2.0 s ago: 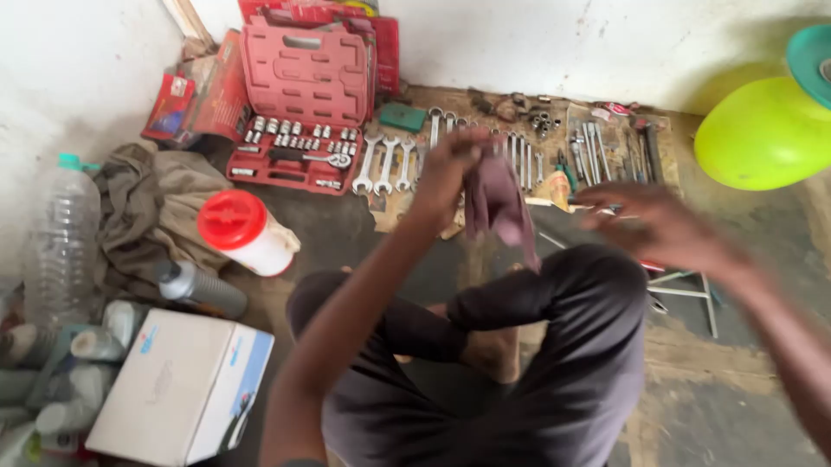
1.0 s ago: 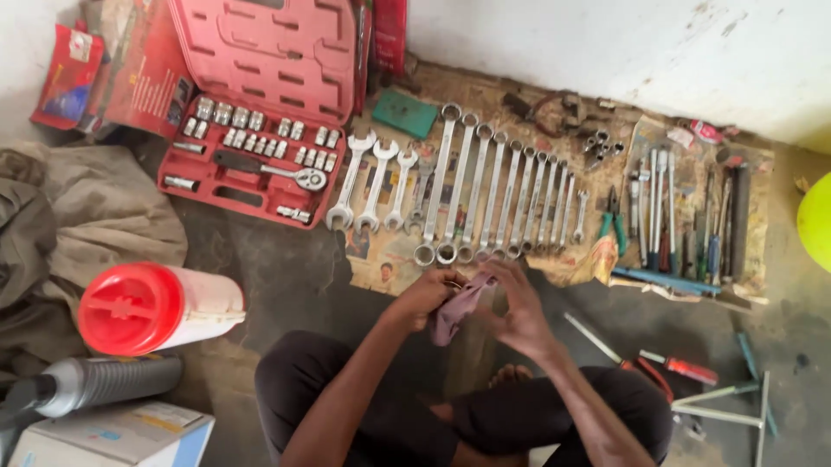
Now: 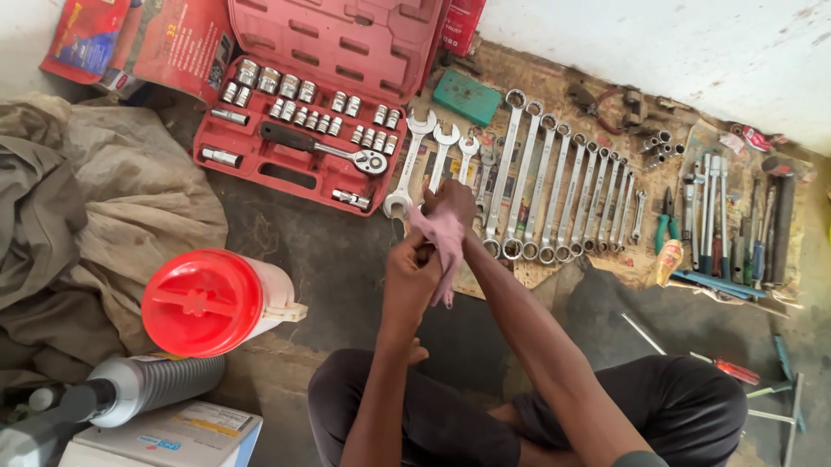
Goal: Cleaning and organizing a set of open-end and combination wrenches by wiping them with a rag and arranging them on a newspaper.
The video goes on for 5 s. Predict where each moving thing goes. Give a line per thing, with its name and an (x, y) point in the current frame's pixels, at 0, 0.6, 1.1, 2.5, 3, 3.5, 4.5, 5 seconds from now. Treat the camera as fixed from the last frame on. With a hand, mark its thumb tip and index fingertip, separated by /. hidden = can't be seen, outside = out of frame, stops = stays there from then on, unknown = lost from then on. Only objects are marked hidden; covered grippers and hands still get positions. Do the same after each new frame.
pink cleaning rag: (443, 244) (455, 239) (479, 308) (505, 328) (513, 345) (495, 307) (485, 291) (490, 276)
larger silver open-end wrench: (439, 166) (456, 179) (475, 291) (506, 390) (526, 385) (501, 383) (491, 357) (507, 343)
left hand: (442, 248)/(447, 244) (453, 263)/(443, 235) (479, 288)/(486, 284) (491, 297)/(502, 307) (517, 328)/(525, 321) (488, 289)/(485, 317) (471, 301)/(471, 284) (487, 310)/(483, 290)
right hand: (426, 193)/(438, 199) (463, 201)/(464, 203) (497, 312)/(487, 306) (505, 420)/(493, 421) (531, 424)/(513, 420) (512, 427)/(499, 421) (512, 379)/(493, 380) (584, 380)/(544, 347)

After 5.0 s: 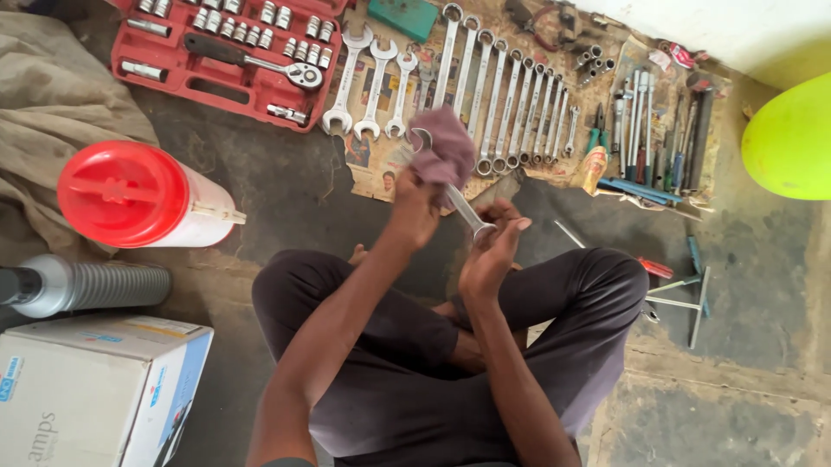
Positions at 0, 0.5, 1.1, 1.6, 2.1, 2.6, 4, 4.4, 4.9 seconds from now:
pink cleaning rag: (443, 147) (500, 212) (477, 210) (480, 233) (481, 222) (446, 204) (362, 123) (398, 112) (398, 63)
larger silver open-end wrench: (454, 195) (478, 181) (502, 173) (536, 192) (500, 208) (559, 182) (523, 191) (524, 186) (515, 186)
left hand: (441, 180)/(437, 161) (482, 231)/(496, 203) (474, 209)/(481, 210) (486, 237)/(494, 220) (484, 229)/(488, 216) (437, 197)/(436, 175) (356, 114)/(361, 103) (401, 125)/(397, 96) (400, 86)/(400, 53)
right hand: (521, 224)/(489, 203) (517, 211)/(503, 195) (548, 179)/(531, 174) (567, 168)/(559, 159) (516, 184)/(507, 180) (589, 161)/(578, 160) (540, 164)/(529, 167) (540, 163)/(528, 165) (531, 167)/(520, 168)

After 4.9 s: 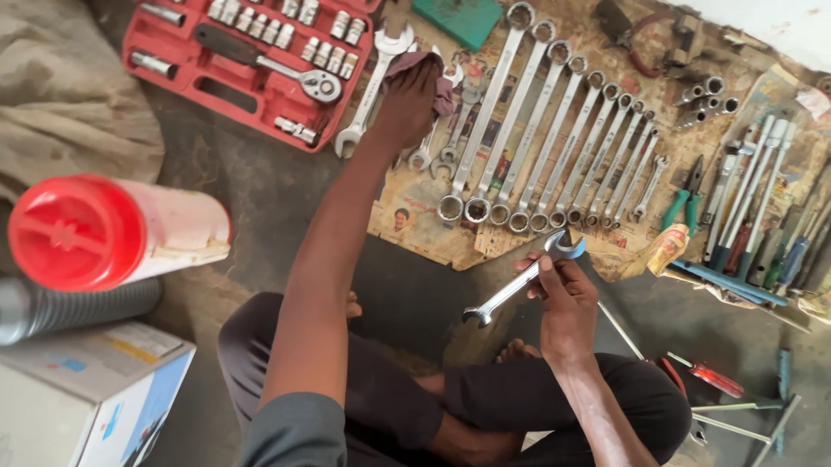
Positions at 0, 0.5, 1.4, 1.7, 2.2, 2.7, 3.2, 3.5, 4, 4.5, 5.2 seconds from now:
pink cleaning rag: (428, 78) (428, 72) (414, 139) (401, 184) (427, 320) (376, 300) (379, 302) (376, 302) (367, 301) stops
larger silver open-end wrench: (521, 280) (524, 284) (519, 290) (515, 301) (468, 242) (397, 128) (396, 127) (393, 128) (381, 129) (389, 126) (389, 126)
left hand: (426, 105)/(432, 65) (424, 103)/(437, 64) (409, 162)/(412, 125) (407, 210)/(402, 174) (429, 325)/(414, 321) (428, 341)/(426, 329) (426, 332)/(432, 328) (427, 326)/(431, 324) (420, 323)/(425, 320) (421, 315)/(429, 309) (423, 318)/(429, 309)
right hand: (546, 263)/(534, 256) (552, 266)/(539, 259) (539, 272)/(526, 267) (532, 278)/(521, 274) (490, 210)/(485, 207) (410, 90)/(417, 103) (407, 95)/(417, 108) (394, 104)/(415, 112) (380, 93)/(406, 112) (335, 93)/(356, 122) (348, 94)/(376, 103)

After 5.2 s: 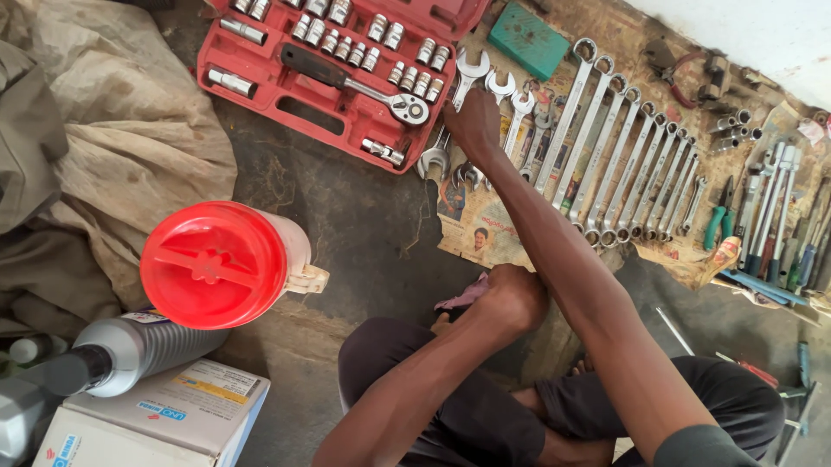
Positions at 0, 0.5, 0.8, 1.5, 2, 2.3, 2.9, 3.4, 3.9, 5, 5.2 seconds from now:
pink cleaning rag: (465, 294) (457, 298) (454, 300) (545, 326) (521, 329) (532, 310) (539, 313) (525, 288) (527, 285) (553, 313) (540, 297)
medium silver open-end wrench: (513, 134) (501, 144) (509, 140) (517, 142) (576, 300) (555, 323) (543, 318) (510, 296) (514, 287) (516, 267) (515, 262)
medium silver open-end wrench: hidden hidden hidden (531, 152) (625, 347) (610, 388) (621, 397) (606, 348) hidden hidden hidden
left hand: (529, 306)/(527, 298) (526, 300)/(523, 301) (525, 296)/(525, 297) (555, 327)/(564, 327) (544, 310)/(552, 308) (531, 320)/(539, 314) (543, 331)/(544, 319) (519, 294)/(518, 274) (528, 295)/(522, 273) (569, 333)/(570, 315) (562, 314)/(560, 301)
right hand: (444, 101)/(467, 110) (509, 133)/(526, 141) (498, 142)/(518, 148) (511, 147)/(528, 164) (587, 313)/(595, 318) (566, 345)/(570, 338) (566, 355)/(572, 342) (565, 312)/(566, 304) (541, 305)/(544, 293) (574, 313)/(552, 308) (573, 315)/(551, 314)

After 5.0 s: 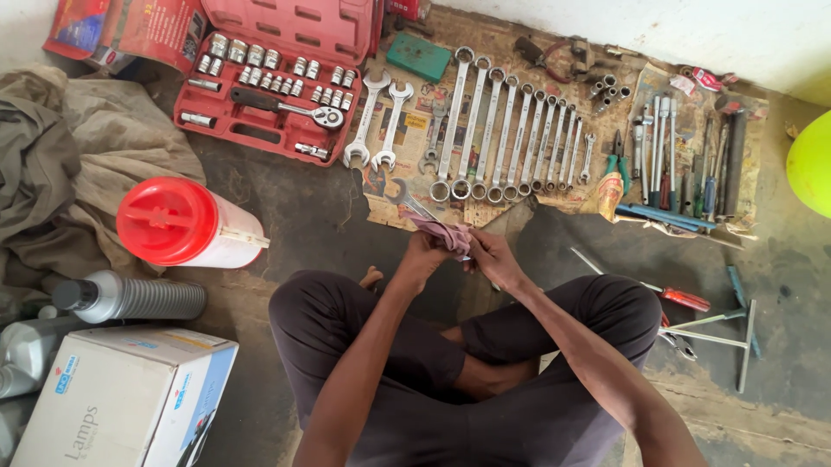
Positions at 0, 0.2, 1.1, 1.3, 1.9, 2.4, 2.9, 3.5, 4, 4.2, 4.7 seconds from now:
pink cleaning rag: (447, 236) (438, 228) (459, 231) (457, 229) (441, 213) (459, 215) (456, 207) (488, 243) (451, 213) (451, 220) (476, 228)
medium silver open-end wrench: (427, 217) (426, 213) (453, 205) (451, 208) (444, 244) (462, 244) (462, 240) (479, 239) (458, 263) (454, 269) (466, 232)
left hand: (461, 250)/(462, 237) (457, 238)/(455, 230) (467, 256)/(468, 237) (466, 249)/(467, 234) (432, 212)/(429, 201) (454, 215)/(454, 208) (453, 215)/(451, 197) (487, 258)/(496, 236) (446, 207)/(444, 196) (447, 204)/(451, 204) (463, 210)/(486, 227)
right hand: (468, 237)/(455, 239) (464, 237)/(454, 243) (474, 235)/(465, 247) (473, 234)/(462, 243) (466, 278)/(469, 298) (482, 270)/(481, 294) (483, 260)/(480, 284) (505, 266)/(498, 291) (480, 298)/(480, 321) (471, 305)/(471, 329) (479, 266)/(474, 289)

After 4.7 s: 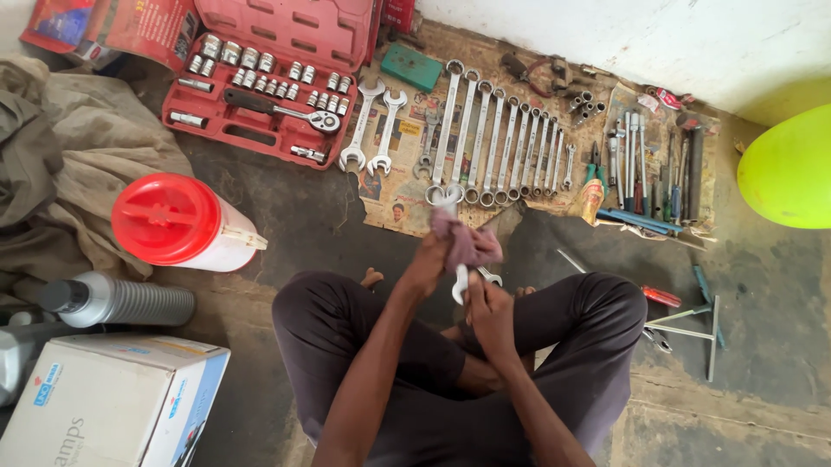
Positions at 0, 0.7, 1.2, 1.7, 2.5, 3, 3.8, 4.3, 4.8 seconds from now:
pink cleaning rag: (465, 243) (422, 225) (452, 237) (460, 238) (451, 231) (457, 248) (451, 250) (459, 252) (477, 244)
medium silver open-end wrench: (456, 246) (434, 265) (449, 217) (458, 224) (453, 234) (458, 232) (455, 254) (455, 263) (480, 253)
left hand: (453, 225)/(475, 241) (391, 200)/(415, 190) (451, 223)/(465, 204) (464, 229)/(470, 230) (446, 216)/(459, 225) (458, 223)/(464, 219) (444, 223)/(452, 224) (462, 228)/(474, 229) (478, 239)/(487, 246)
right hand: (470, 279)/(466, 302) (452, 299)/(452, 324) (467, 248)/(462, 269) (474, 247)/(473, 241) (460, 259)/(467, 248) (464, 269)/(463, 251) (466, 274)/(464, 259) (459, 266)/(455, 273) (485, 242)/(482, 235)

